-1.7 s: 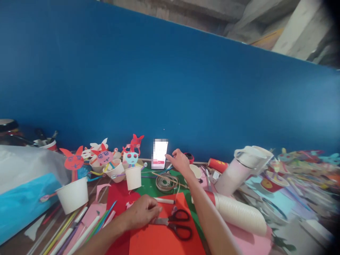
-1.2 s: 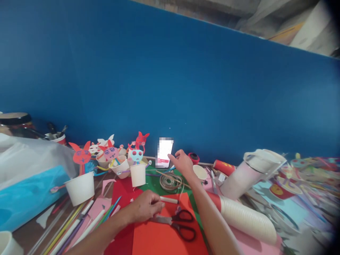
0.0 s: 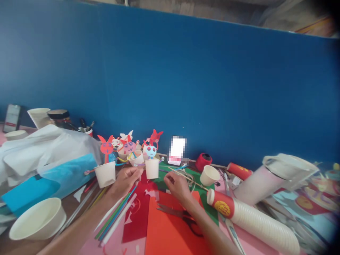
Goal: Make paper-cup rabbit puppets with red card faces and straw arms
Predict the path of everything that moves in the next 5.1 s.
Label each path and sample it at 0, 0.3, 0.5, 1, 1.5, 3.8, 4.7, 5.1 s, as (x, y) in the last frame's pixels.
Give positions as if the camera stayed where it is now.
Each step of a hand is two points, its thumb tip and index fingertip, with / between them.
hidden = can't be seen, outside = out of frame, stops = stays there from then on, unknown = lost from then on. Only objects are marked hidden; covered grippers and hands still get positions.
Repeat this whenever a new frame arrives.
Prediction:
left hand: (143, 170)/(138, 182) (146, 173)/(142, 186) (154, 180)/(146, 192) (157, 190)/(147, 200) (154, 189)/(154, 195) (158, 183)/(150, 196) (162, 196)/(153, 203) (161, 192)/(151, 201)
right hand: (167, 177)/(166, 181) (172, 174)/(171, 178) (181, 182)/(180, 185) (181, 196)/(182, 197) (180, 199)/(180, 201) unknown

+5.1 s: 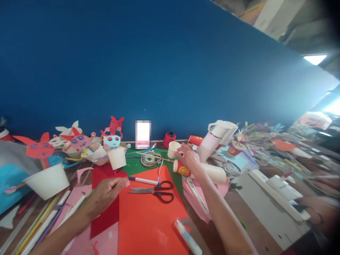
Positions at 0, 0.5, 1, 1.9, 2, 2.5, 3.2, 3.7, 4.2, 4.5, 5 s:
white paper cup: (174, 149) (143, 168) (128, 189) (130, 193) (125, 187) (117, 171) (107, 150) (101, 152) (102, 154) (105, 155) (123, 163)
thin wooden stick: (156, 157) (156, 157) (156, 157) (156, 157) (156, 157) (156, 157) (156, 157) (156, 157) (148, 154) (148, 152) (162, 141)
left hand: (127, 180)/(117, 192) (124, 183)/(124, 166) (131, 201)/(131, 173) (131, 200)/(137, 181) (121, 184)/(128, 172) unknown
right hand: (178, 153)/(178, 150) (153, 173)/(151, 172) (140, 196)/(134, 193) (143, 182)/(139, 183) (143, 184)/(143, 183) (145, 185)/(147, 182) (150, 180)/(149, 179) (157, 166)/(157, 168) (153, 157)/(155, 157) (152, 153)/(151, 154) (159, 146)/(156, 144)

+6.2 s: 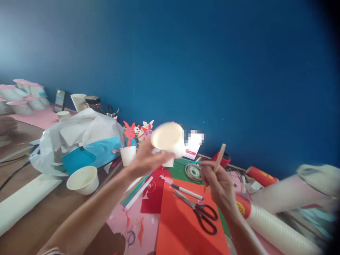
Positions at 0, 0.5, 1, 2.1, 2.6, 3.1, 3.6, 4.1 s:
white paper cup: (168, 140) hidden hidden (167, 166) (168, 157) (160, 150) stops
white paper cup: (83, 181) (137, 172) (188, 164) (217, 166) stops
thin wooden stick: (218, 160) hidden hidden (182, 174) (179, 167) (169, 160) stops

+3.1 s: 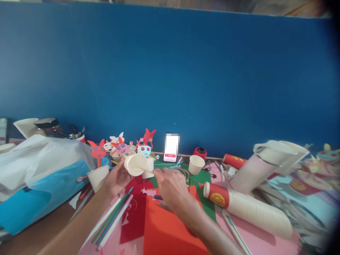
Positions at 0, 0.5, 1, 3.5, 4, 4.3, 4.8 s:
white paper cup: (135, 164) (136, 165) (137, 166) (134, 166) (141, 172) (145, 168) (122, 161)
thin wooden stick: (149, 172) (149, 171) (149, 171) (147, 173) (149, 166) (150, 161) (152, 153)
left hand: (126, 160)/(132, 155) (126, 159)/(132, 154) (127, 160)/(133, 155) (127, 160)/(131, 157) (133, 164)/(137, 160) (136, 161)/(140, 156) (120, 159)/(130, 153)
right hand: (163, 185)/(157, 178) (161, 179)/(157, 177) (161, 178)/(156, 177) (154, 175)/(153, 178) (154, 176)/(153, 176) (155, 174)/(154, 174) (164, 163)/(164, 167)

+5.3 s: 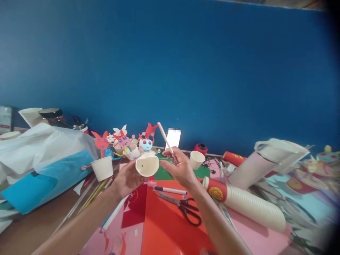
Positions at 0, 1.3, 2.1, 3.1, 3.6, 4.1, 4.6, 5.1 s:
white paper cup: (147, 165) (157, 178) (153, 180) (127, 156) (127, 156) (135, 169) (144, 169) (141, 165)
thin wooden stick: (167, 143) (157, 155) (157, 144) (153, 144) (156, 136) (158, 140) (140, 153) (135, 152)
left hand: (140, 161)/(146, 158) (149, 172)/(158, 170) (155, 190)/(156, 170) (130, 161)/(126, 147) (132, 162)/(126, 147) (133, 179)/(144, 166) (140, 177)/(144, 157) (141, 166)/(142, 168)
right hand: (161, 161)/(162, 156) (161, 162)/(160, 167) (165, 154)/(161, 162) (172, 156)/(166, 151) (175, 153)/(171, 151) (158, 161)/(156, 158) (154, 168)/(153, 172) (152, 165)/(149, 164)

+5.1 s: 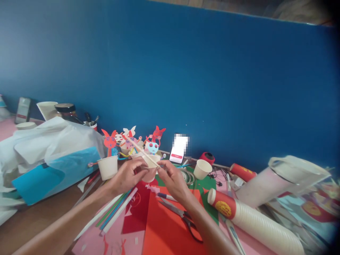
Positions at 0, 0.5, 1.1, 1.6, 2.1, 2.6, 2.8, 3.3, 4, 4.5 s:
white paper cup: (149, 169) (137, 152) (133, 151) (132, 152) (131, 151) (131, 150) (130, 150) (123, 147) stops
thin wooden stick: (144, 154) (153, 156) (146, 160) (146, 160) (146, 160) (147, 160) (147, 160) (145, 163) stops
left hand: (149, 169)/(149, 172) (133, 152)/(133, 154) (129, 152)/(132, 156) (128, 153)/(131, 155) (127, 152)/(131, 153) (127, 152)/(131, 154) (128, 152)/(130, 154) (125, 153)/(129, 157) (127, 153)/(130, 159) (128, 154)/(132, 156)
right hand: (160, 169)/(157, 168) (165, 166)/(167, 178) (163, 170)/(166, 183) (162, 170)/(167, 181) (163, 170)/(166, 181) (163, 170)/(166, 181) (163, 170)/(166, 181) (160, 174)/(163, 181) (159, 175)/(160, 188) (162, 176)/(164, 186)

